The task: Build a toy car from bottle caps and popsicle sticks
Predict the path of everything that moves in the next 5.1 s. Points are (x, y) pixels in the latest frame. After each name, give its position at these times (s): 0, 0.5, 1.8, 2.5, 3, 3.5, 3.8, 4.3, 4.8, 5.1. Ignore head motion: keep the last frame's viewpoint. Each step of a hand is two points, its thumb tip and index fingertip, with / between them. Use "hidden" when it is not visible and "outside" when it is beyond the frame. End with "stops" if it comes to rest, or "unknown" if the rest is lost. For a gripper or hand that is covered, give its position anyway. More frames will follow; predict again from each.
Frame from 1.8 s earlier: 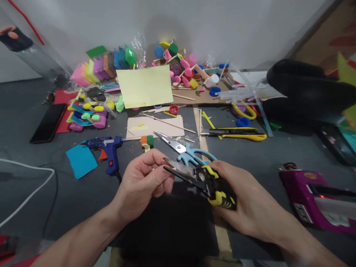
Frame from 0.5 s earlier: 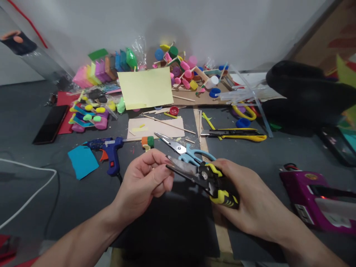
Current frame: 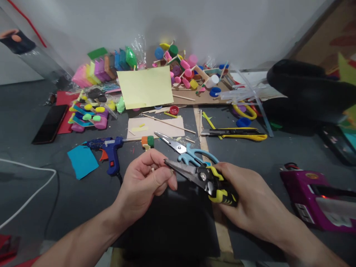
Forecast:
black and yellow snips: (209, 181) (209, 182) (215, 184) (225, 146) stops
small wooden stick pieces: (170, 166) (171, 169) (170, 169) (173, 186) (179, 190) (174, 185) (174, 180) (177, 179) (177, 183) (178, 182)
left hand: (175, 163)/(166, 167) (175, 162)/(168, 170) (175, 164)/(169, 173) (173, 164)/(188, 168) (162, 151)/(198, 158) (156, 149)/(190, 153) (160, 153)/(189, 152) (160, 152)/(190, 154) (165, 156)/(193, 158) (167, 157)/(197, 161)
right hand: (216, 190)/(215, 186) (215, 192)/(210, 181) (221, 192)/(220, 187) (220, 155)/(236, 148) (195, 184)/(191, 182) (172, 194)/(178, 189) (180, 183)/(177, 184) (181, 182)/(180, 181) (180, 183)/(178, 186) (182, 184)/(180, 188)

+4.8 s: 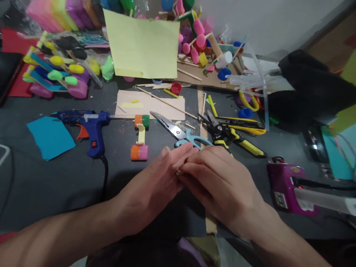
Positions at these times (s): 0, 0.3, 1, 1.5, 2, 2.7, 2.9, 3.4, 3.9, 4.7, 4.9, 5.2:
small wooden stick pieces: (179, 172) (181, 172) (197, 170) (194, 174) (194, 173) (199, 176) (198, 176) (197, 176) (200, 180) stops
left hand: (168, 140)/(200, 144) (173, 141)/(206, 149) (199, 171)/(198, 156) (195, 171)/(181, 194) (195, 170)/(184, 192) (191, 168)/(183, 192) (191, 166)/(184, 190) (193, 174)/(187, 194) (206, 181)/(192, 201) (203, 177)/(190, 201) (208, 190)/(193, 202) (205, 184)/(189, 201)
right hand: (182, 172)/(179, 174) (184, 174)/(180, 177) (195, 170)/(193, 177) (194, 175)/(192, 178) (196, 177)/(195, 184) (200, 176)/(205, 184) (202, 176)/(206, 188) (194, 176)/(198, 189) (194, 190)/(208, 192) (197, 188)/(207, 191) (196, 189)/(207, 195) (195, 186)/(207, 193)

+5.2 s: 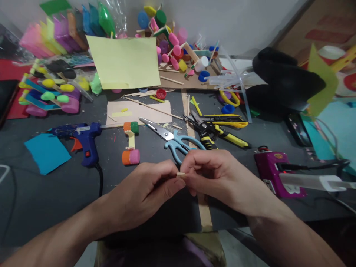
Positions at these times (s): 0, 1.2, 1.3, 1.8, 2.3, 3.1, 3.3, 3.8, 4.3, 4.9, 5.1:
black and yellow snips: (211, 131) (211, 131) (211, 131) (211, 131) (211, 132) (212, 159) (192, 166) (187, 168) (187, 170) (187, 173) (186, 174)
small wooden stick pieces: (181, 175) (181, 172) (177, 168) (176, 166) (161, 155) (153, 148) (151, 149) (152, 148) (153, 148) (154, 152) (155, 153)
left hand: (185, 177)/(175, 194) (173, 170)/(164, 190) (169, 167)/(162, 188) (166, 164)/(162, 185) (151, 153)/(150, 176) (140, 148)/(144, 171) (141, 148)/(140, 171) (143, 150)/(140, 172) (145, 148)/(143, 170) (148, 153)/(144, 175) (146, 153)/(144, 176)
right hand: (173, 179)/(188, 185) (176, 176)/(184, 178) (181, 168)/(185, 173) (195, 148)/(193, 161) (213, 146)/(218, 134) (210, 169)/(198, 139) (193, 182)/(176, 149) (189, 185)/(171, 152) (189, 185)/(171, 153) (189, 187)/(172, 156) (187, 187)/(170, 157)

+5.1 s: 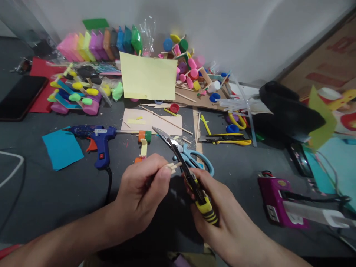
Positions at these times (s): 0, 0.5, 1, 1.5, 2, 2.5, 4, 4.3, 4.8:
black and yellow snips: (196, 190) (203, 185) (202, 190) (201, 191) (202, 193) (203, 192) (200, 194) (199, 195) (201, 193)
small wooden stick pieces: (174, 167) (174, 164) (173, 169) (177, 171) (180, 176) (180, 170) hidden hidden (179, 168)
left hand: (166, 166)/(162, 188) (167, 158)/(165, 180) (169, 158)/(169, 190) (171, 169)/(175, 190) (176, 168)/(170, 200) (172, 168)/(165, 194) (177, 170)/(169, 191) (179, 169)/(176, 193) (175, 169)/(172, 193)
right hand: (196, 204)/(184, 172) (200, 196)/(192, 166) (202, 201)/(190, 169) (201, 205)/(191, 171) (205, 206)/(191, 184) (198, 200)/(189, 171) (197, 204)/(184, 177) (199, 204)/(185, 178) (196, 204)/(187, 172)

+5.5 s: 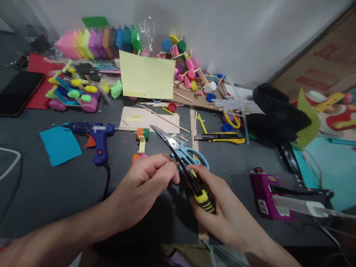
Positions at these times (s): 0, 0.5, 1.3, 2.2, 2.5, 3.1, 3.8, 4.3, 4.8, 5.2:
black and yellow snips: (195, 187) (195, 185) (194, 182) (198, 188) (199, 184) (214, 186) (203, 191) (195, 184) (199, 183) (200, 183)
small wooden stick pieces: hidden hidden hidden (180, 168) (177, 166) (181, 165) (179, 167) (176, 158) hidden hidden
left hand: (175, 164)/(172, 184) (174, 162)/(169, 181) (178, 161)/(175, 178) (182, 165)/(170, 182) (177, 165)/(172, 180) (174, 166)/(176, 181) (177, 167)/(169, 184) (172, 160)/(162, 178) (177, 164)/(166, 181) (179, 168)/(172, 184)
right hand: (194, 196)/(183, 170) (191, 197)/(182, 168) (197, 194)/(187, 172) (196, 197)/(186, 173) (193, 195)/(190, 164) (201, 198)/(198, 162) (195, 207)/(186, 171) (190, 196)/(180, 177) (201, 199)/(196, 189) (203, 201)/(196, 188)

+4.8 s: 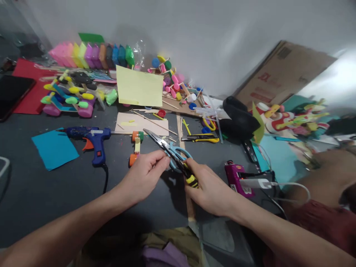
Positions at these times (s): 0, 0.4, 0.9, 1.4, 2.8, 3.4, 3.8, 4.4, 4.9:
black and yellow snips: (186, 173) (187, 173) (188, 174) (192, 166) (200, 183) (197, 179) (199, 177) (208, 174) (201, 182)
small wooden stick pieces: hidden hidden hidden (174, 156) (174, 169) (175, 169) (172, 166) (177, 168) (175, 170)
left hand: (170, 157)/(162, 171) (172, 160)/(166, 173) (173, 160)/(166, 175) (175, 155)/(170, 172) (173, 169)/(182, 182) (174, 166)/(178, 180) (173, 165)/(180, 176) (177, 165)/(177, 187) (177, 168)/(176, 187)
right hand: (189, 185)/(185, 177) (190, 186)/(185, 177) (190, 188)/(184, 177) (193, 179)/(190, 169) (200, 192)/(195, 184) (199, 186)/(194, 180) (198, 188)/(191, 175) (201, 183)/(199, 177) (201, 189)/(198, 185)

